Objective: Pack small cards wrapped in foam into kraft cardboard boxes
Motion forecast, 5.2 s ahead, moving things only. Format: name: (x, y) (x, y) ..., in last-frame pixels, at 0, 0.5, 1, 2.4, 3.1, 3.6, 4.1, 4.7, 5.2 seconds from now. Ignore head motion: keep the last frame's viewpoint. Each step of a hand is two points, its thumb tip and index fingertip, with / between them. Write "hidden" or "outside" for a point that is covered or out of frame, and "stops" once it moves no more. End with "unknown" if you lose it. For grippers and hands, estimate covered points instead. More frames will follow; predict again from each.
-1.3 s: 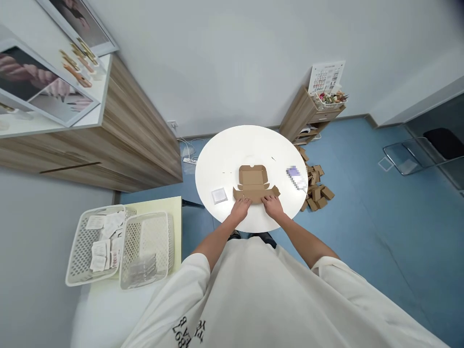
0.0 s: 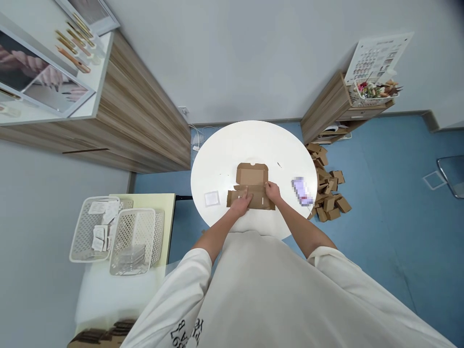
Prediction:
left hand: (247, 209)/(253, 196) (247, 209)/(251, 200) (239, 209)/(244, 196) (239, 213)/(242, 204) (241, 210)/(246, 195) stops
right hand: (266, 183)/(262, 185) (262, 192)/(262, 186) (254, 209)/(256, 189) (256, 211)/(256, 189) (255, 210)/(256, 191) (269, 207)/(269, 195) (261, 204)/(263, 195) (254, 212)/(260, 206) (260, 210)/(257, 193)

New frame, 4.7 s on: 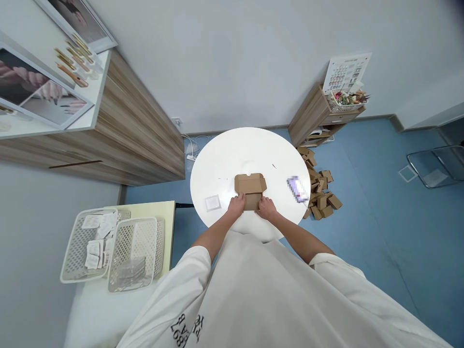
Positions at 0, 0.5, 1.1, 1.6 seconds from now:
white foam-wrapped card: (212, 202) (212, 202) (212, 203) (227, 198)
left hand: (241, 210)/(247, 195) (241, 210)/(247, 195) (216, 206)/(207, 203) (224, 201)/(222, 199)
right hand: (255, 211)/(260, 205) (260, 209)/(256, 193) stops

